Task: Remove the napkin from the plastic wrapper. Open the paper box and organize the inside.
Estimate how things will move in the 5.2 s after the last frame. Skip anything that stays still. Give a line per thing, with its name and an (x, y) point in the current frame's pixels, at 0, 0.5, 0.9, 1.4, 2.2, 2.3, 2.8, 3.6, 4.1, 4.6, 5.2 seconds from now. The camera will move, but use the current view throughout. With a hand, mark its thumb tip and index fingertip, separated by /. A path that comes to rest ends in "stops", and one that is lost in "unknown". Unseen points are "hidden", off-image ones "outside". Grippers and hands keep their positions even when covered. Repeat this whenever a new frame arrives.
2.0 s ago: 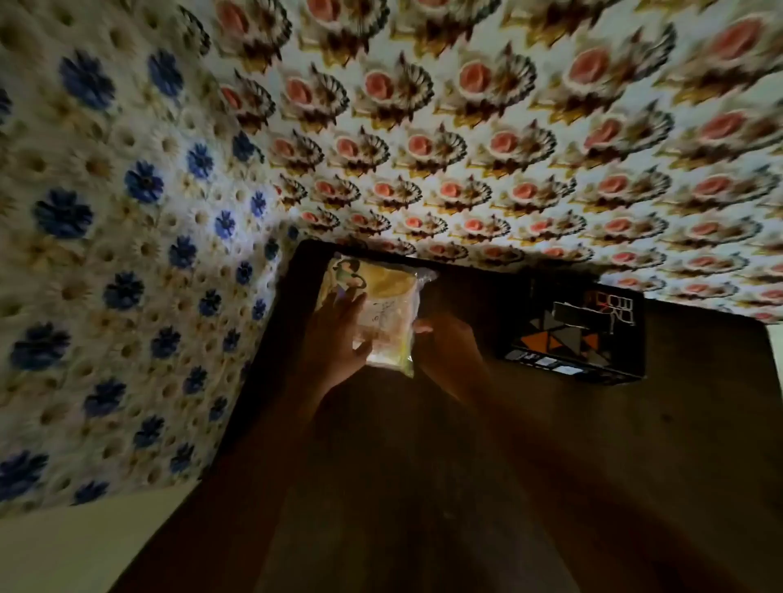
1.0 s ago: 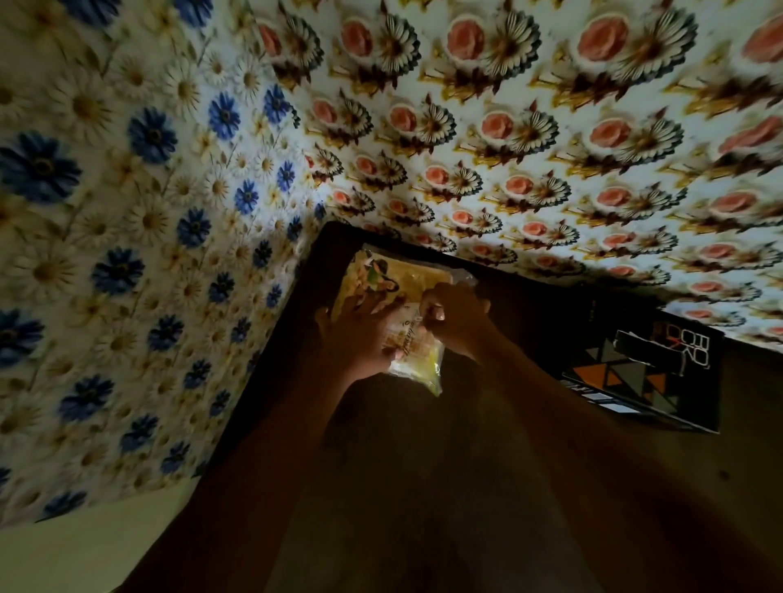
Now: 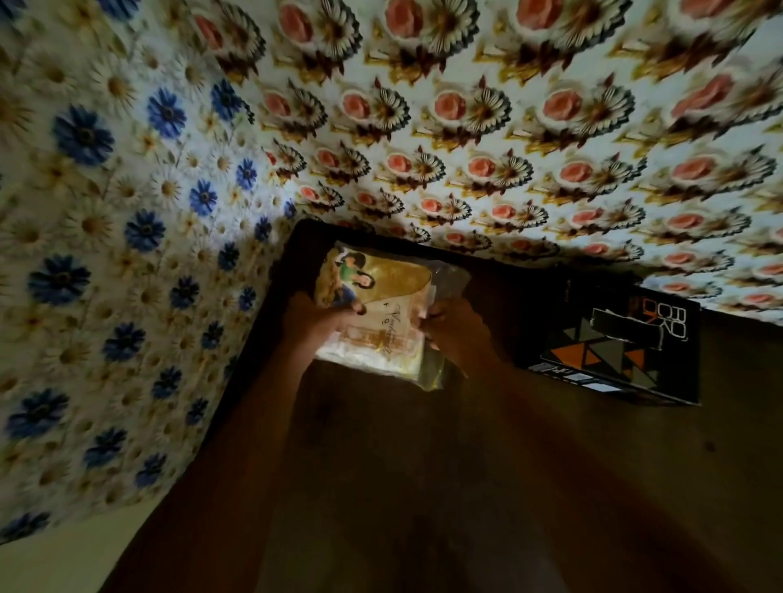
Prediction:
clear and yellow plastic wrapper: (385, 315) (388, 369) (384, 384) (383, 386) (379, 393) (380, 395) (364, 393) (340, 389) (323, 381) (331, 392) (331, 392)
stack of white napkins with orange border: (378, 322) (379, 374) (374, 388) (373, 390) (369, 398) (370, 400) (377, 404) (390, 409) (445, 432) (488, 493) (480, 497)
left hand: (364, 305)/(324, 301) (355, 374)/(340, 364) (349, 391)/(338, 380) (348, 389)/(340, 378) (334, 403)/(333, 397) (345, 408)/(339, 394) unknown
right hand: (408, 318)/(421, 318) (451, 378)/(443, 373) (445, 393)/(451, 377) (468, 389)/(458, 392) unknown

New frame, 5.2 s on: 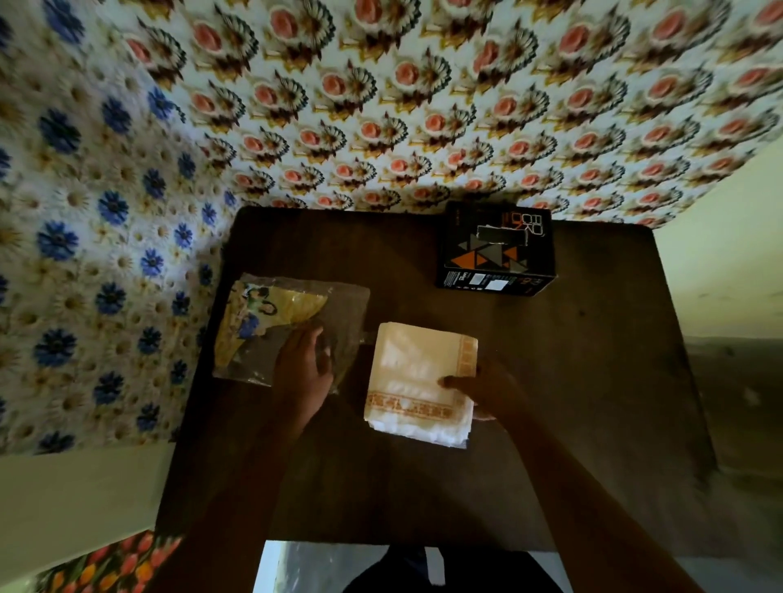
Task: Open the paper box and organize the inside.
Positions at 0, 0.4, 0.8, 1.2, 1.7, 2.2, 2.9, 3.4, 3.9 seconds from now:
left hand: (328, 348)/(320, 327) (432, 295)/(424, 278) (459, 246)/(450, 248) (422, 249)/(424, 234) (523, 289)/(513, 230) (509, 282)/(511, 230) (504, 285)/(508, 238) (508, 287)/(507, 244) (503, 271)/(488, 235)
right hand: (439, 381)/(455, 375) (508, 324)/(512, 327) (550, 248)/(541, 257) (546, 263)/(545, 243) (550, 257)/(551, 238) (537, 258)/(546, 248) (543, 246)/(563, 214) (553, 254)/(570, 223) (566, 243)/(588, 216)

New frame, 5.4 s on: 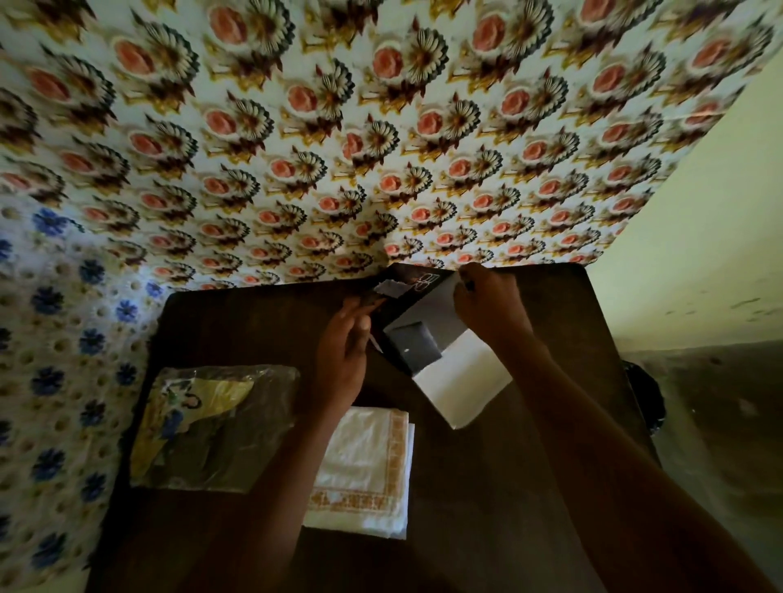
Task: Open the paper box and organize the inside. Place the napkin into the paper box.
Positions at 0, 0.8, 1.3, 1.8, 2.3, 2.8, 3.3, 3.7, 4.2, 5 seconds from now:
stack of white napkins with orange border: (361, 471) (361, 471) (361, 471) (361, 471) (361, 471) (361, 471) (361, 471) (357, 466) (371, 469) (343, 490)
black paper box with triangle pattern: (422, 324) (419, 315) (424, 325) (445, 352) (459, 380) (463, 388) (462, 407) stops
left hand: (373, 318)/(378, 301) (351, 286)/(344, 263) (416, 367)/(377, 284) (424, 384)/(387, 312) (430, 413)/(413, 382) (438, 433)/(384, 370) (363, 455)/(340, 433) (335, 495)/(298, 468) (338, 477)/(303, 464) (317, 523)/(309, 478)
right hand: (459, 288)/(459, 276) (468, 274)/(472, 256) (454, 363)/(467, 268) (475, 377)/(495, 292) (470, 417)/(511, 332) (479, 423)/(529, 339) (540, 457)/(555, 424) (449, 519)/(444, 497) (390, 492)/(406, 476) (367, 516)/(388, 473)

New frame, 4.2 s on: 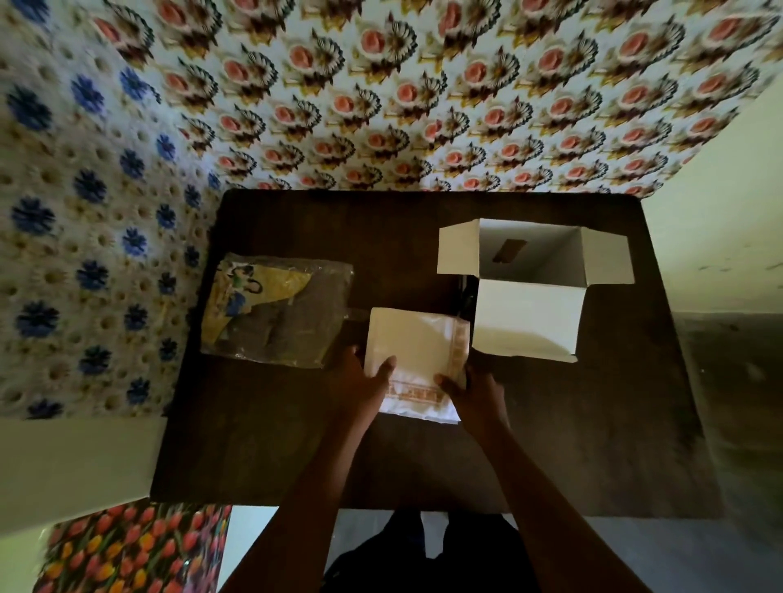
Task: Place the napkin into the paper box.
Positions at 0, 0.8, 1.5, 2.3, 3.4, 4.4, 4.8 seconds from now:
stack of white napkins with orange border: (416, 363) (394, 373) (373, 302) (563, 218) (564, 191) (530, 211) (541, 224)
left hand: (393, 359)/(357, 350) (384, 383)/(369, 354) (328, 286)/(309, 235) (513, 203)/(507, 157) (534, 213)/(519, 164) (515, 256)/(509, 241) (525, 265)/(520, 222)
right hand: (439, 377)/(451, 368) (420, 391)/(436, 363) (404, 308)/(441, 258) (665, 222)/(626, 207) (582, 244)/(594, 206) (554, 253)/(573, 217) (555, 256)/(572, 228)

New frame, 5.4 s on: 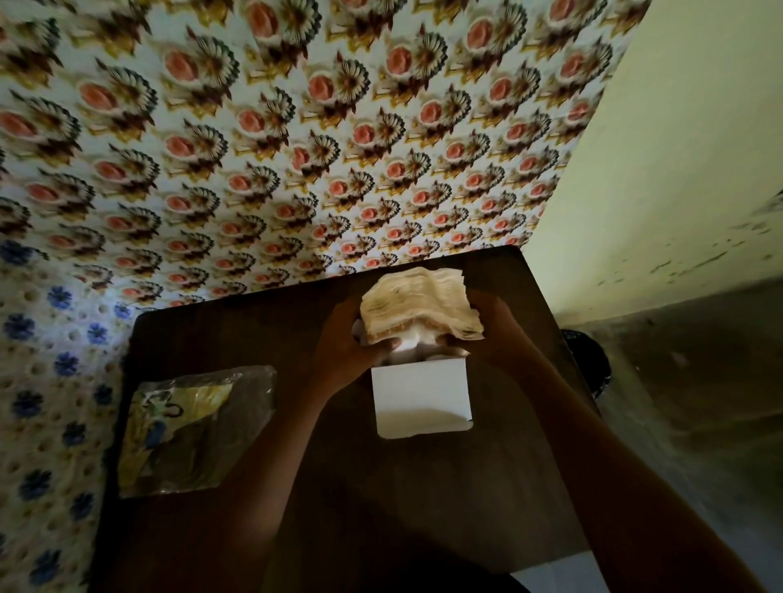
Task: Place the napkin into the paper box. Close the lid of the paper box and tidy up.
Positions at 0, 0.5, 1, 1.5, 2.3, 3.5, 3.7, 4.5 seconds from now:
stack of white napkins with orange border: (418, 312) (411, 328) (416, 339) (412, 338) (412, 334) (414, 335) (414, 335) hidden
black paper box with triangle pattern: (420, 369) (420, 369) (420, 369) (420, 369) (420, 369) (416, 359) (419, 362) (423, 348)
left hand: (402, 342)/(385, 302) (402, 356)/(384, 303) (388, 354)/(392, 320) (389, 349)/(393, 333) (404, 319)/(392, 323) (356, 369)/(382, 335) (369, 391)/(386, 341) (401, 332)/(387, 300)
right hand: (442, 339)/(455, 304) (443, 343)/(434, 306) (445, 356)/(427, 323) (432, 353)/(434, 343) (432, 339)/(430, 330) (446, 349)/(437, 324) (462, 351)/(443, 326) (449, 336)/(455, 302)

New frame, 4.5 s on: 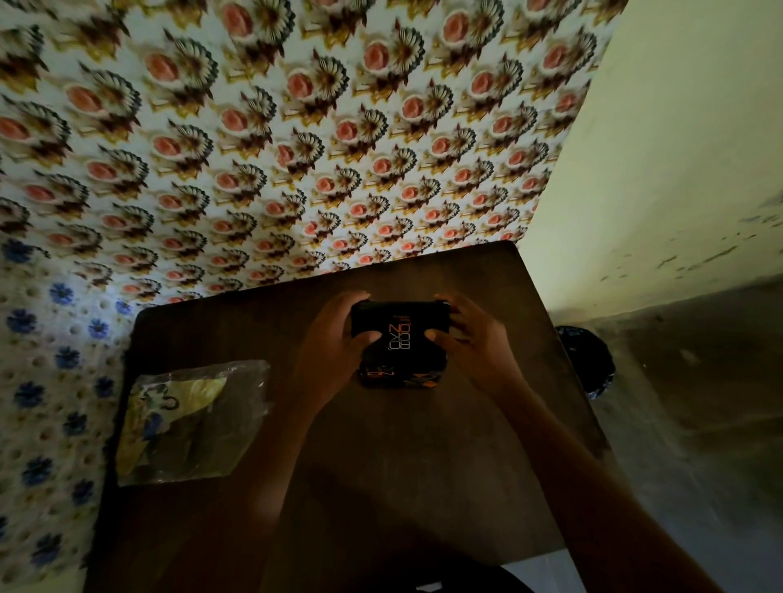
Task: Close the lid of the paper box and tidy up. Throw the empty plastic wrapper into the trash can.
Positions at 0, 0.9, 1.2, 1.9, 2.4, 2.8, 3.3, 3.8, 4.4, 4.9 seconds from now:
stack of white napkins with orange border: hidden hidden hidden (418, 344) (400, 334) (358, 291) (347, 271) stops
black paper box with triangle pattern: (400, 342) (399, 342) (402, 345) (443, 365) (401, 348) (358, 303) (345, 281) stops
left hand: (381, 326)/(369, 295) (379, 330)/(363, 297) (386, 343)/(365, 312) (445, 378)/(399, 350) (401, 377)/(362, 353) (349, 330)/(312, 315) (336, 304)/(296, 289) (313, 320)/(284, 319) (197, 442)/(197, 433) (177, 445)/(157, 426)
right hand: (430, 331)/(436, 297) (427, 326)/(439, 293) (434, 327)/(438, 326) (494, 314)/(487, 335) (446, 321)/(440, 330) (397, 289)/(396, 290) (382, 271)/(382, 260) (404, 293)/(409, 301) (272, 379)/(266, 376) (228, 414)/(235, 401)

